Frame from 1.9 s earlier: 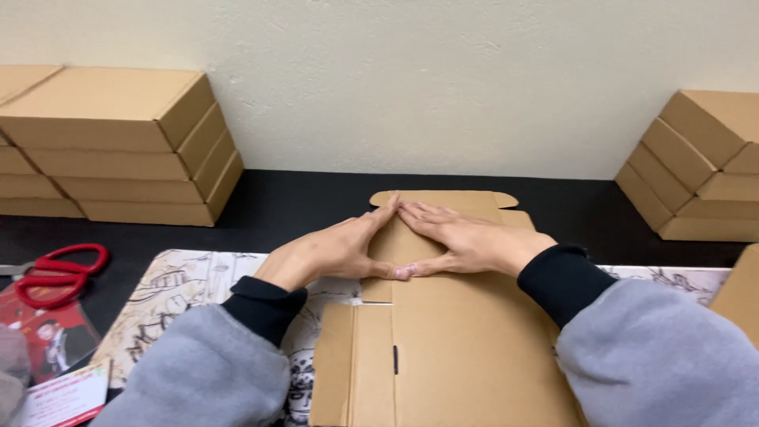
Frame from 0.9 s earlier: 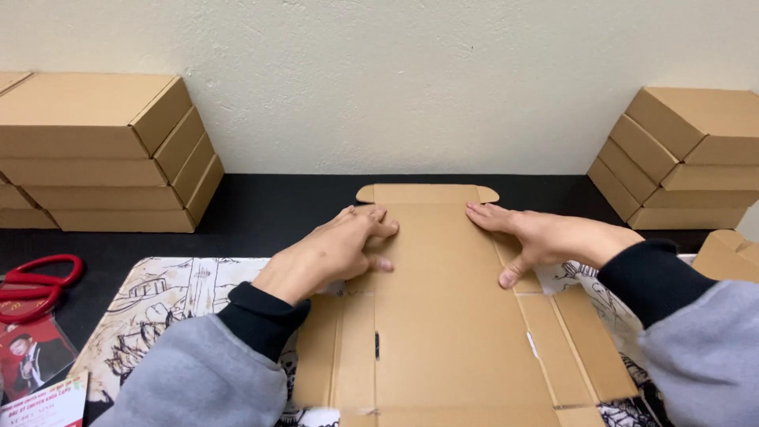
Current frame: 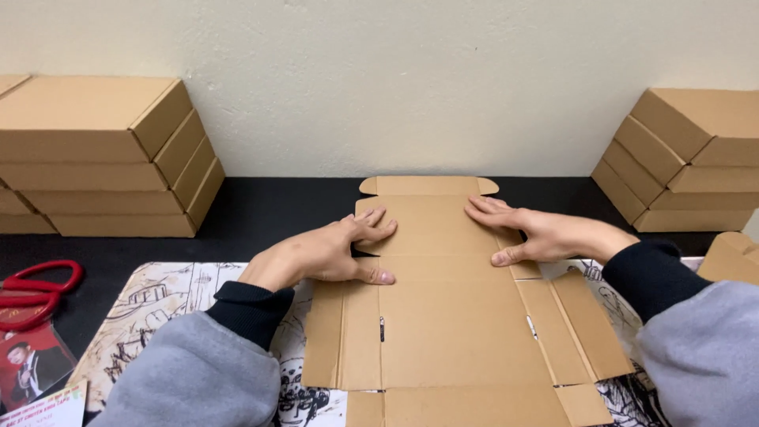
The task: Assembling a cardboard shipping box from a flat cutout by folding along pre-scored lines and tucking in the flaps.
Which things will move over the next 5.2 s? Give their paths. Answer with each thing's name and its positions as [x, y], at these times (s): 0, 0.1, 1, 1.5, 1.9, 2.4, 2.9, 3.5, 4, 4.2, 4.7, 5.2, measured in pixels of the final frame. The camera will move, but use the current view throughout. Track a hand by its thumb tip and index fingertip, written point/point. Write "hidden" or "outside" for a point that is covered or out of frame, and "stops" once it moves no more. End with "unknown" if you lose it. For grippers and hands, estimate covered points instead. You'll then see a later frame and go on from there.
flat brown cardboard box cutout: [446, 276] [447, 276] [447, 275] [447, 276] [450, 273] [434, 272] [432, 261] [431, 240] [430, 302] [428, 301] [417, 305] [409, 297]
left hand: [393, 283]/[390, 226] [394, 284]/[390, 226] [395, 305]/[387, 223] [397, 304]/[388, 224] [402, 305]/[389, 224] [409, 291]/[370, 277] [334, 180]/[339, 173] [349, 155]/[354, 117] [378, 220]/[388, 197] [430, 250]/[428, 224] [431, 248]/[424, 221] [432, 244]/[431, 221]
right hand: [488, 265]/[465, 209] [487, 261]/[464, 210] [382, 259]/[389, 209] [397, 288]/[399, 214] [495, 265]/[484, 228] [489, 290]/[496, 249] [495, 295]/[494, 248] [499, 253]/[502, 223] [484, 243]/[452, 226] [481, 238]/[448, 219] [470, 240]/[446, 225] [503, 251]/[494, 230]

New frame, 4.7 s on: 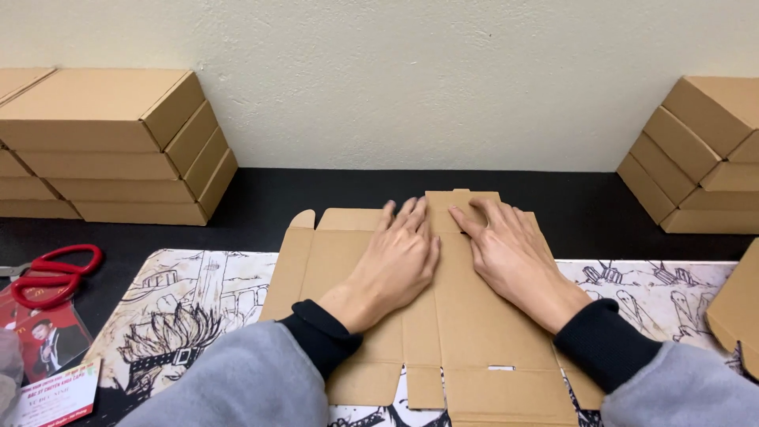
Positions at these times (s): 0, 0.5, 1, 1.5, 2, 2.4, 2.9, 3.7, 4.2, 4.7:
flat brown cardboard box cutout: [421, 299] [412, 290] [408, 287] [405, 287] [406, 285] [409, 280] [411, 258] [414, 260] [429, 255] [428, 254]
left hand: [436, 241]/[430, 213] [436, 237]/[437, 213] [446, 246]/[445, 220] [462, 275]/[437, 219] [450, 306]/[441, 215] [452, 302]/[443, 222] [451, 274]/[443, 231] [454, 327]/[447, 224] [472, 320]/[468, 243] [470, 320]/[469, 244]
right hand: [478, 234]/[454, 219] [511, 246]/[504, 224] [489, 244]/[473, 231] [514, 290]/[495, 226] [514, 279]/[501, 227] [519, 282]/[495, 235] [528, 293]/[503, 236] [521, 319]/[500, 233] [543, 324]/[515, 231] [534, 361]/[508, 238]

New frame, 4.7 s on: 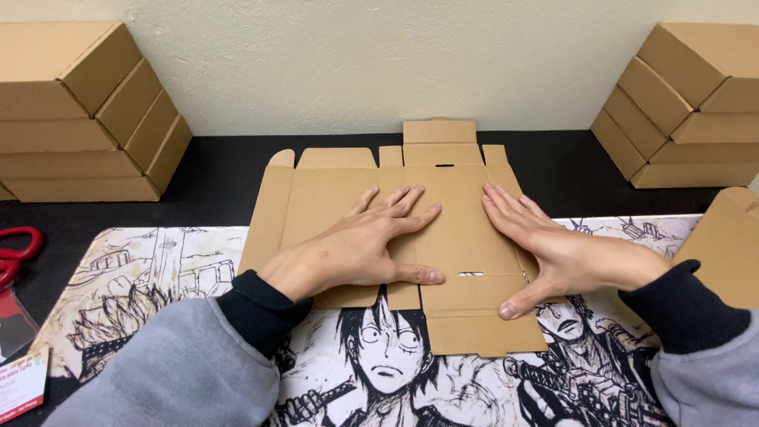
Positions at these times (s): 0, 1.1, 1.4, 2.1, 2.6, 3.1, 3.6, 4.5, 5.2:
flat brown cardboard box cutout: [398, 219] [403, 222] [404, 221] [408, 223] [409, 223] [406, 225] [412, 233] [433, 239] [438, 233]
left hand: [440, 284]/[441, 207] [438, 321]/[447, 206] [440, 324]/[449, 207] [446, 327]/[448, 209] [447, 329]/[452, 211] [454, 329]/[444, 221] [442, 334]/[425, 210] [429, 339]/[422, 198] [314, 319]/[329, 188]
right hand: [505, 319]/[480, 199] [519, 276]/[492, 169] [528, 278]/[474, 171] [456, 214]/[465, 165] [448, 165]/[454, 145] [418, 188]/[410, 179] [452, 302]/[425, 185] [454, 298]/[431, 176] [433, 297]/[422, 182]

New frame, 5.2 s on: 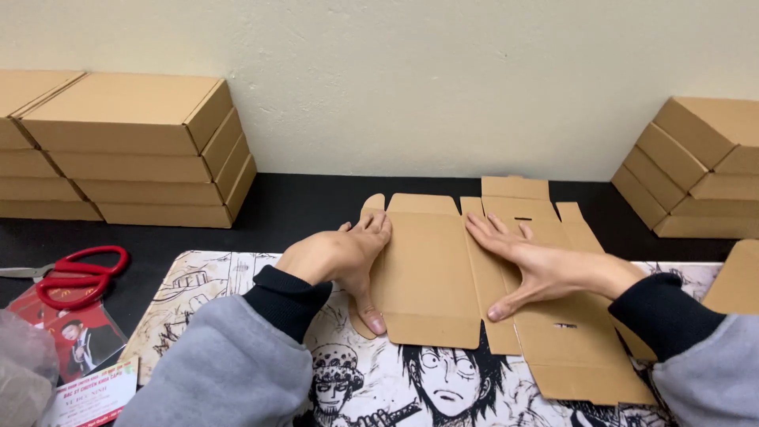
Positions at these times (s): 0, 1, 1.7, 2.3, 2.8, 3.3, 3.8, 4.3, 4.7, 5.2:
flat brown cardboard box cutout: [487, 268] [475, 260] [475, 257] [467, 251] [484, 224] [444, 297] [457, 296] [461, 291] stops
left hand: [382, 341]/[383, 223] [361, 331]/[371, 214] [354, 321]/[368, 203] [353, 241]/[381, 232] [363, 214]/[305, 251] [450, 261]/[439, 237] [455, 261]/[452, 233] [473, 265]/[469, 237] [471, 266]/[467, 237] [470, 263]/[465, 233]
right hand: [482, 328]/[466, 221] [437, 313]/[421, 217] [515, 277]/[501, 209] [581, 249]/[557, 224] [600, 219]/[613, 242] [562, 241]/[547, 244] [556, 248]/[551, 252] [545, 243]/[518, 231] [510, 241]/[475, 235] [564, 260]/[537, 235]

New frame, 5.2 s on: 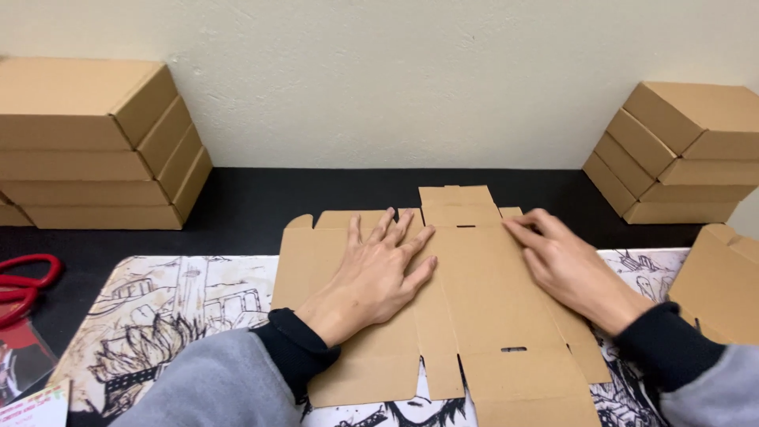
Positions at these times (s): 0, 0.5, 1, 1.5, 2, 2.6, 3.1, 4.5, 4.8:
flat brown cardboard box cutout: [429, 287] [421, 279] [420, 279] [421, 280] [420, 277] [420, 276] [420, 278] [439, 282] [453, 276]
left hand: [435, 260]/[432, 228] [449, 275]/[431, 226] [447, 270]/[431, 223] [446, 277]/[439, 239] [468, 336]/[442, 233] [470, 337]/[442, 233] [469, 338]/[441, 234] [465, 370]/[446, 219] [409, 353]/[408, 221]
right hand: [533, 253]/[506, 227] [515, 251]/[503, 238] [525, 317]/[501, 246] [561, 344]/[508, 243] [542, 337]/[505, 238] [547, 360]/[505, 241] [539, 389]/[493, 254] [475, 350]/[431, 220] [491, 336]/[447, 218]

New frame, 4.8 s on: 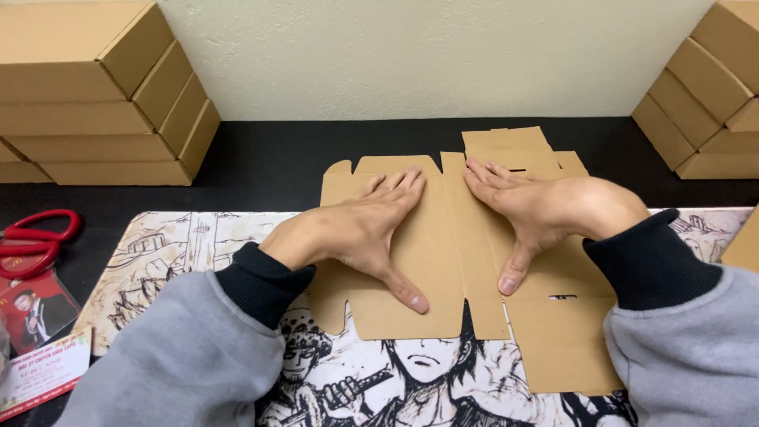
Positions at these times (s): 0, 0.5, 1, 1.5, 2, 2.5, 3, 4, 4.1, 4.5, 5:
flat brown cardboard box cutout: [471, 232] [472, 230] [473, 232] [474, 229] [472, 230] [472, 233] [454, 236] [484, 161] [520, 15] [580, 11] [508, 23]
left hand: [420, 311]/[423, 173] [427, 310]/[423, 177] [347, 300]/[367, 164] [336, 305]/[359, 164] [354, 312]/[359, 168] [402, 312]/[395, 171] [374, 314]/[387, 171] outside outside [469, 180]/[440, 143] [461, 191]/[425, 170]
right hand: [511, 295]/[468, 170] [494, 308]/[438, 180] [495, 305]/[440, 176] [465, 304]/[432, 175] [466, 303]/[430, 176] [436, 296]/[418, 179] [499, 275]/[473, 181] [691, 148]/[616, 139] [683, 107]/[676, 159] [590, 173]/[573, 182] [598, 163]/[590, 178]

